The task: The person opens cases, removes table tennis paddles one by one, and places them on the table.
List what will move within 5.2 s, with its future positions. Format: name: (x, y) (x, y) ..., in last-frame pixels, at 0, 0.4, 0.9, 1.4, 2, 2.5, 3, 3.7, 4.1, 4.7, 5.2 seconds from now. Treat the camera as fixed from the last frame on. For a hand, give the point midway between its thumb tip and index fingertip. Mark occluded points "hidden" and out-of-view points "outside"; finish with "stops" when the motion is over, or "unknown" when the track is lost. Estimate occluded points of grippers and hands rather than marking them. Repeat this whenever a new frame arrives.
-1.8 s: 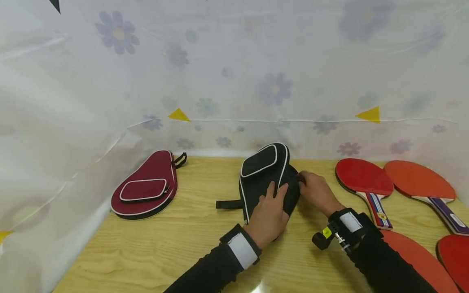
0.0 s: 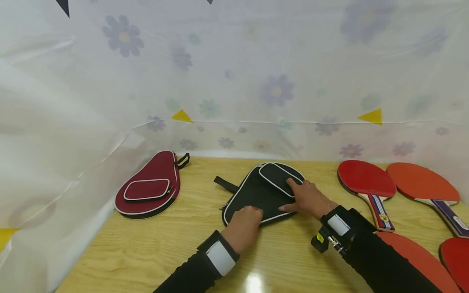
black paddle case with white trim: (264, 193) (264, 196) (265, 201) (267, 202) (267, 204) (266, 209) stops
left hand: (258, 222) (250, 218) (243, 215) (242, 214) (238, 211) (236, 206) (239, 203) (267, 225) (264, 226) (259, 224) (259, 224)
right hand: (286, 196) (288, 203) (289, 211) (287, 187) (284, 197) (283, 208) (279, 217) (275, 221) (274, 222) (271, 224) (270, 222)

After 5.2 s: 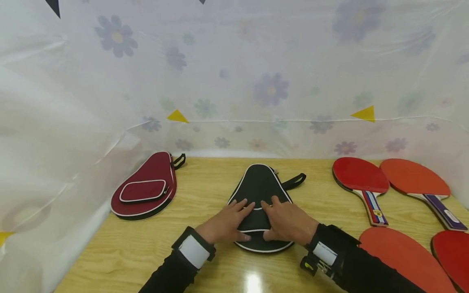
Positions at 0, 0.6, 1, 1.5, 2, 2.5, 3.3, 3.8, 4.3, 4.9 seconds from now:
black paddle case with white trim: (261, 208) (261, 206) (262, 199) (261, 193) (261, 192) (260, 191) (251, 190) (245, 189) (242, 189) (237, 189)
left hand: (256, 223) (262, 227) (261, 220) (260, 213) (262, 210) (267, 210) unknown
right hand: (266, 220) (264, 228) (265, 222) (264, 213) (265, 210) (272, 208) (279, 207) (281, 208) stops

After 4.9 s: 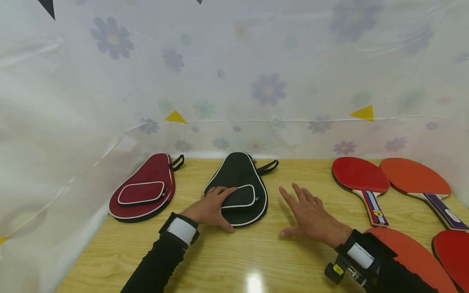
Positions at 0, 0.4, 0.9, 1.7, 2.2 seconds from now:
black paddle case with white trim: (236, 190) (235, 190) (229, 189) (220, 189) (214, 189)
left hand: (238, 209) (237, 208) (231, 208) (221, 207) (215, 206)

